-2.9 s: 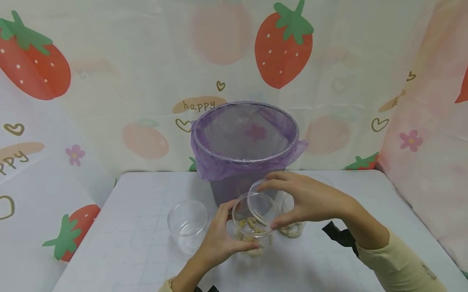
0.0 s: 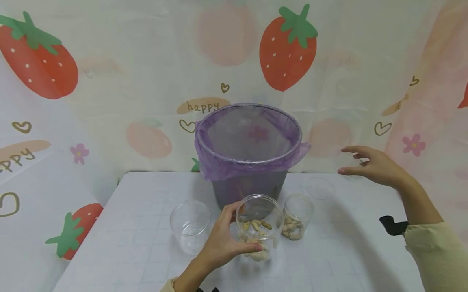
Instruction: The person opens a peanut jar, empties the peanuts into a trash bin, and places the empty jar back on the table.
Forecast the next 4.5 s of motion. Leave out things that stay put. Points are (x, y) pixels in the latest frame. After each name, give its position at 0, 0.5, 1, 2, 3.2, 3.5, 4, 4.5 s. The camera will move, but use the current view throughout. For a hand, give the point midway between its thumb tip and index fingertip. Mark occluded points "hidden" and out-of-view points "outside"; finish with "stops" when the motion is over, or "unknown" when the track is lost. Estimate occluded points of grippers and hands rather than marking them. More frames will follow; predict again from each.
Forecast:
clear round jar lid: (348, 162) (350, 165) (351, 171) (352, 190) (350, 194) stops
right hand: (330, 160) (333, 163) (337, 166) (337, 186) (336, 191) (336, 191) (337, 186) (337, 171)

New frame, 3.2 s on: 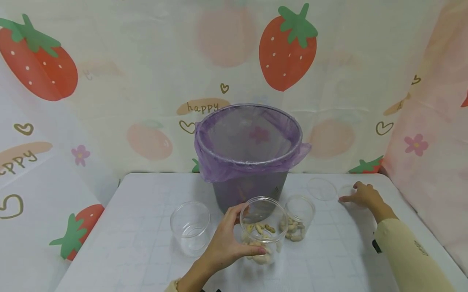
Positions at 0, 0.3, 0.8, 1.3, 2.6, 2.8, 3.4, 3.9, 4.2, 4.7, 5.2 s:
large clear plastic jar: (263, 230) (263, 229) (263, 230) (262, 230) (263, 230) (263, 230) (264, 231) (264, 231) (264, 231) (259, 229) (238, 214)
right hand: (337, 191) (337, 191) (338, 187) (338, 172) (322, 136) (317, 132) (301, 132) (293, 130) stops

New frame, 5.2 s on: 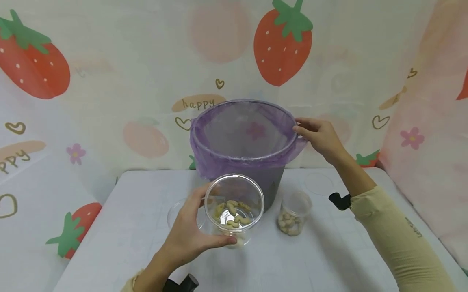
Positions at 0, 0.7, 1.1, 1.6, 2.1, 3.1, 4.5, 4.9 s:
large clear plastic jar: (234, 210) (175, 155) (164, 130) (165, 110) (171, 110) (174, 110) (181, 106) (187, 109)
left hand: (225, 206) (172, 151) (165, 126) (167, 114) (173, 114) (181, 115) (193, 109) (199, 112)

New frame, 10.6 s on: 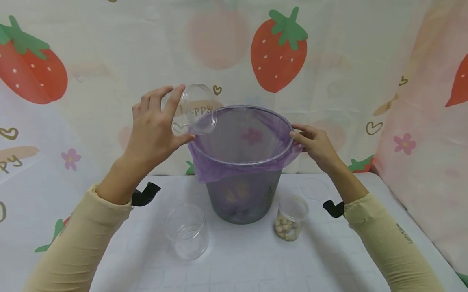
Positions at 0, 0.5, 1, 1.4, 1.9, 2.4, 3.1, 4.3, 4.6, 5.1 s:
large clear plastic jar: (188, 110) (181, 114) (174, 127) (173, 143) (180, 160) (197, 184) (231, 211) (245, 231) stops
left hand: (190, 117) (179, 119) (173, 125) (172, 137) (175, 153) (190, 178) (222, 206) (235, 223) stops

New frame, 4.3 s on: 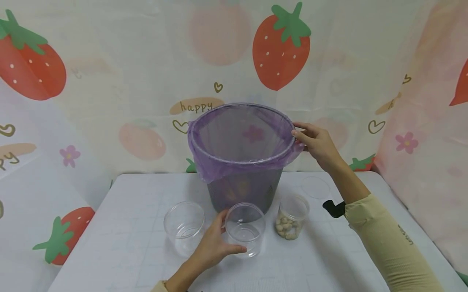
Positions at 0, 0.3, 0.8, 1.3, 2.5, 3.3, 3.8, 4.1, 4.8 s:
small lidded peanut jar: (292, 217) (292, 217) (292, 217) (292, 217) (292, 217) (292, 215) (292, 214) (293, 214) (301, 210)
left hand: (235, 222) (234, 223) (233, 223) (233, 220) (280, 202) (284, 204) (282, 209) (282, 208) (291, 203)
right hand: (286, 130) (286, 130) (286, 129) (292, 133) (302, 183) (293, 206) (289, 209) (289, 208) (298, 203)

